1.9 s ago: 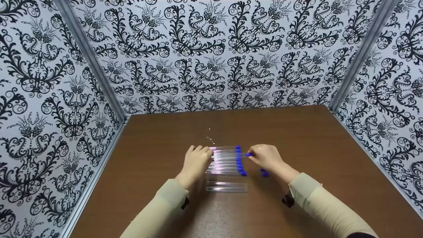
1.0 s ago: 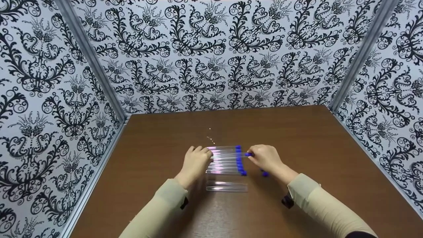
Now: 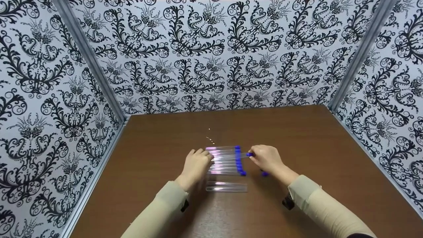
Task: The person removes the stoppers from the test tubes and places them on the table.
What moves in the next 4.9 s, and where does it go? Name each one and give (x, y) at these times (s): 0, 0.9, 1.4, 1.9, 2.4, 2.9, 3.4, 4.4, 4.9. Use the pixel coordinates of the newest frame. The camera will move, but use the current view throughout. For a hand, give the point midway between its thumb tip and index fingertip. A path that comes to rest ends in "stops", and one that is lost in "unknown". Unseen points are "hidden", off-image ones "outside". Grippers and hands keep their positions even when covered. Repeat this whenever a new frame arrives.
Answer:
clear test tube: (229, 156) (230, 153) (230, 153) (229, 154) (228, 156) (227, 161) (227, 164) (227, 168) (227, 172)
blue stopper: (250, 155) (250, 152) (250, 153) (250, 154) (253, 153) (257, 157) (260, 160) (260, 164) (260, 164)
left hand: (213, 162) (214, 159) (213, 158) (213, 158) (211, 161) (211, 165) (212, 167) (212, 170) (212, 176)
right hand: (252, 157) (251, 154) (251, 155) (251, 156) (253, 156) (258, 159) (261, 162) stops

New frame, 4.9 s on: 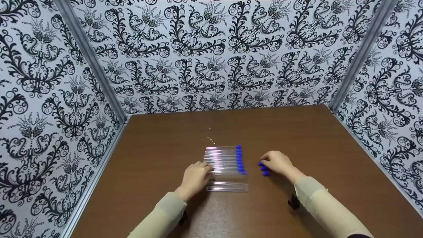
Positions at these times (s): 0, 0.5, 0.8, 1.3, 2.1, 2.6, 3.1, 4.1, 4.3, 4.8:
clear test tube: (225, 173) (225, 173) (225, 173) (225, 173) (225, 173) (225, 173) (225, 173) (225, 170) (225, 169) (225, 164)
blue stopper: (244, 173) (244, 173) (244, 173) (244, 173) (244, 173) (244, 173) (244, 173) (244, 171) (244, 168) (245, 164)
left hand: (213, 176) (214, 177) (214, 177) (213, 177) (213, 179) (211, 177) (205, 174) (207, 171) (206, 169) (206, 163)
right hand: (262, 162) (255, 167) (250, 172) (249, 174) (248, 174) (247, 175) (247, 175) (247, 173) (248, 170) (249, 167)

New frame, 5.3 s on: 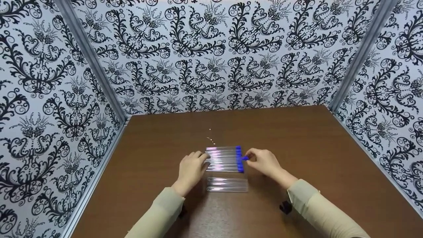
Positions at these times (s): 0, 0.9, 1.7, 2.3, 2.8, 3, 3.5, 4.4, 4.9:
clear test tube: (226, 158) (226, 153) (227, 153) (227, 154) (227, 154) (227, 155) (226, 155) (228, 165) (228, 170)
blue stopper: (245, 158) (245, 153) (247, 152) (248, 153) (248, 152) (248, 153) (249, 152) (258, 154) (259, 157)
left hand: (210, 162) (207, 156) (209, 156) (210, 157) (210, 158) (210, 158) (209, 157) (213, 166) (214, 171)
right hand: (248, 161) (246, 155) (248, 155) (249, 155) (248, 155) (248, 155) (248, 155) (259, 157) (260, 159)

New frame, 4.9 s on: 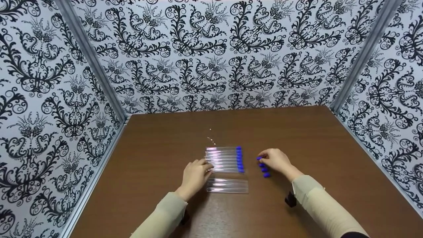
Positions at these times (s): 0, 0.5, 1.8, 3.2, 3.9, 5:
left hand: (214, 172) (214, 172) (212, 175) (208, 177) (206, 174) (207, 174)
right hand: (260, 160) (260, 162) (261, 164) (248, 172) (246, 174) (245, 175)

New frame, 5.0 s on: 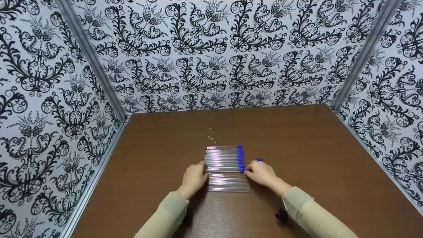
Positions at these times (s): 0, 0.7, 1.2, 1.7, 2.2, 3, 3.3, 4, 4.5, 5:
clear test tube: (224, 170) (225, 163) (227, 159) stops
blue stopper: (243, 171) (245, 164) (246, 159) stops
left hand: (207, 173) (209, 165) (211, 162) (211, 159) (210, 156) (212, 157) (212, 158) (212, 160) (211, 161) (210, 163)
right hand: (246, 174) (248, 168) (248, 161) (247, 160) (248, 159) stops

